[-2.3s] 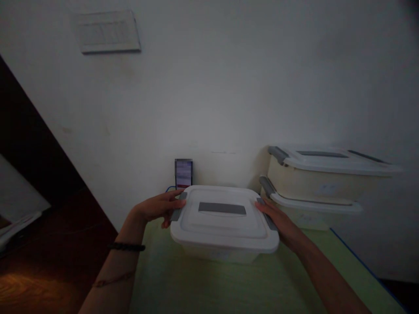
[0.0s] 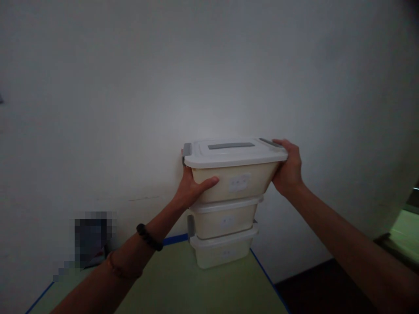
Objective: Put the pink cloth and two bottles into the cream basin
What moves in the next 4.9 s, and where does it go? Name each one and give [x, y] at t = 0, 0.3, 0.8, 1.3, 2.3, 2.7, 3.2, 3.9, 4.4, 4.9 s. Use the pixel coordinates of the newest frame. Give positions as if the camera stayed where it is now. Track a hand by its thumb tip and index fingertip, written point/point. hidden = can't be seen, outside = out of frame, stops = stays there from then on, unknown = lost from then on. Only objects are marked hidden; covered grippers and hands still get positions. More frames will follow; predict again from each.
cream storage box with white lid and grey latches: [232, 170] [222, 174] [179, 210] [178, 197] [226, 174] stops
left hand: [216, 179]/[195, 153] [194, 191]/[184, 173] [130, 235]/[142, 217] [161, 233]/[159, 209] [212, 192]/[192, 164] [194, 212]/[187, 195] [193, 231]/[193, 218] [192, 229]/[189, 214] [218, 234]/[201, 208] [218, 228]/[201, 203]
right hand: [285, 139]/[275, 142] [295, 154]/[267, 149] [216, 227]/[220, 197] [212, 209]/[215, 185] [243, 178]/[247, 168] [265, 201]/[259, 192] [250, 222]/[248, 217] [273, 211]/[262, 206] [259, 197]/[248, 193] [250, 198]/[251, 194]

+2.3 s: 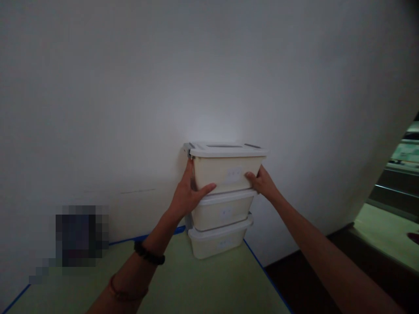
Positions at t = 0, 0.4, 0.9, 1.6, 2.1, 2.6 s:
cream storage box with white lid and grey latches: [219, 239] [219, 239] [221, 238] [227, 244] stops
left hand: [214, 185]/[193, 156] [194, 204]/[186, 187] [191, 224]/[190, 211] [191, 222]/[187, 207] [217, 225]/[199, 201] [216, 220]/[199, 196]
right hand: [245, 171]/[247, 162] [262, 194]/[255, 186] [245, 215]/[243, 210] [268, 204]/[258, 199] [256, 191]/[245, 187] [247, 191]/[247, 188]

